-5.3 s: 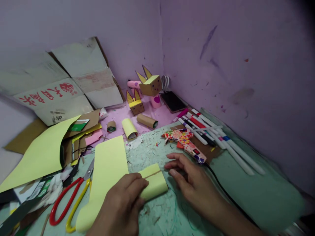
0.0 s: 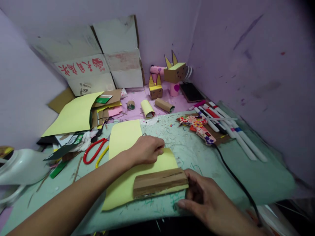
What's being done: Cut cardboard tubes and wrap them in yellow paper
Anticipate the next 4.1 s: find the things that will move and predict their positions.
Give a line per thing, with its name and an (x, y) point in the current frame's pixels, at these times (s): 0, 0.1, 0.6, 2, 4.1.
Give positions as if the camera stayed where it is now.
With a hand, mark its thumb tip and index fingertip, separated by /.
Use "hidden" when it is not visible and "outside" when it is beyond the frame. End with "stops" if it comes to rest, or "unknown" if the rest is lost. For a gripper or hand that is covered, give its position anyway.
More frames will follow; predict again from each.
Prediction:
L-shaped yellow paper sheet: (128, 177) (128, 177) (133, 162) (159, 186) (120, 197)
left hand: (161, 151)/(159, 153) (161, 151)/(159, 153) (134, 192)/(138, 190) (140, 179)/(143, 182) unknown
right hand: (179, 201)/(179, 192) (176, 198)/(177, 188) (171, 185)/(172, 181) (175, 184)/(177, 187) (169, 165)/(176, 173)

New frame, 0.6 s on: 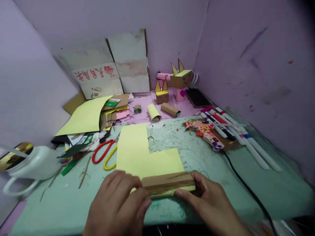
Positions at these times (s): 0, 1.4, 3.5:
L-shaped yellow paper sheet: (140, 163) (166, 188) (128, 196)
left hand: (143, 191)/(147, 189) (148, 179)/(151, 182) unknown
right hand: (178, 189)/(179, 184) (182, 188)/(184, 191) (177, 167)/(184, 176)

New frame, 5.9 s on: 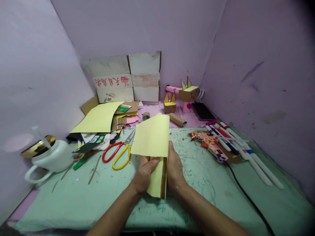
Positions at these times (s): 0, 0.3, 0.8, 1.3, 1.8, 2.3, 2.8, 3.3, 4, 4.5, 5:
L-shaped yellow paper sheet: (154, 147) (156, 146) (155, 146) (155, 146) (155, 146) (153, 143) (151, 141) (147, 140) (145, 140) (145, 139) (123, 135)
left hand: (161, 157)/(162, 148) (162, 156)/(163, 145) (160, 156)/(162, 148) (162, 158)/(165, 150) (163, 158)/(164, 148) (161, 156)/(160, 149) (157, 151)/(157, 148) (156, 150)/(156, 144) (159, 149)/(153, 146) (161, 151)/(154, 146) (144, 142)/(140, 141)
right hand: (169, 140)/(156, 148) (172, 140)/(155, 148) (170, 140)/(155, 145) (170, 140)/(157, 150) (171, 140)/(158, 150) (168, 141)/(155, 142) (161, 166)/(162, 147) (158, 170)/(156, 152) (151, 190)/(151, 158) (155, 177)/(148, 172) (161, 170)/(157, 170)

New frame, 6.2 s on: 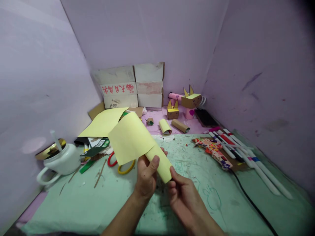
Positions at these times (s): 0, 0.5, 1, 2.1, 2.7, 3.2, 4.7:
L-shaped yellow paper sheet: (136, 142) (134, 148) (154, 138) (151, 126) (142, 130) (135, 137) (135, 136)
colorful patterned hot glue gun: (214, 149) (214, 149) (214, 149) (214, 149) (214, 149) (214, 149) (197, 165)
left hand: (157, 154)/(158, 149) (155, 163)/(161, 156) (158, 161)/(163, 156) (157, 156)/(157, 146) (152, 150)/(149, 142) (149, 148)/(145, 140) (151, 151)/(144, 140)
right hand: (168, 167)/(167, 167) (174, 178)/(173, 182) (173, 157)/(163, 150) (165, 178)/(166, 166) (171, 171)/(174, 157) (248, 141)/(238, 139) (194, 181)/(187, 170)

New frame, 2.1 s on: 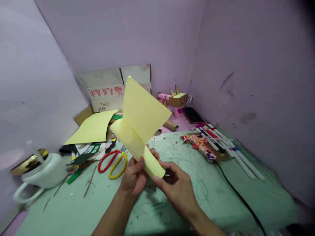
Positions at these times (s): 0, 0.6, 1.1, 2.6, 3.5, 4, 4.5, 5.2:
L-shaped yellow paper sheet: (139, 128) (130, 132) (124, 140) (123, 138) (126, 139) (125, 139) stops
colorful patterned hot glue gun: (199, 144) (199, 144) (199, 144) (184, 161) (177, 162) (179, 164) (182, 165) (191, 157)
left hand: (145, 157)/(146, 147) (142, 151)/(139, 143) (139, 149)/(135, 142) (140, 152)/(134, 142) (144, 155)/(140, 146) (143, 154)/(139, 145) (143, 154)/(138, 145) (141, 153)/(135, 143)
right hand: (155, 177)/(156, 165) (161, 170)/(164, 156) (226, 134)/(219, 133) (181, 176)/(176, 166) (176, 174)/(170, 165) (179, 175)/(174, 172) (182, 176)/(177, 175) (189, 166)/(187, 161)

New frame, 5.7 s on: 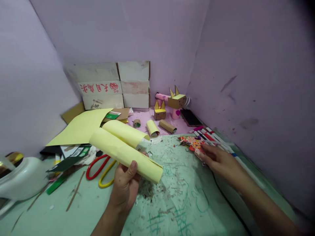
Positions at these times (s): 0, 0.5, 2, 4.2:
L-shaped yellow paper sheet: (124, 146) (139, 149) (147, 153) (145, 150)
left hand: (135, 159)/(133, 148) (140, 164)/(144, 159) (146, 172)/(150, 163) (147, 161)/(143, 151)
right hand: (197, 149)/(197, 145) (157, 171)/(152, 171) (165, 195)/(147, 176) (141, 175)/(134, 171)

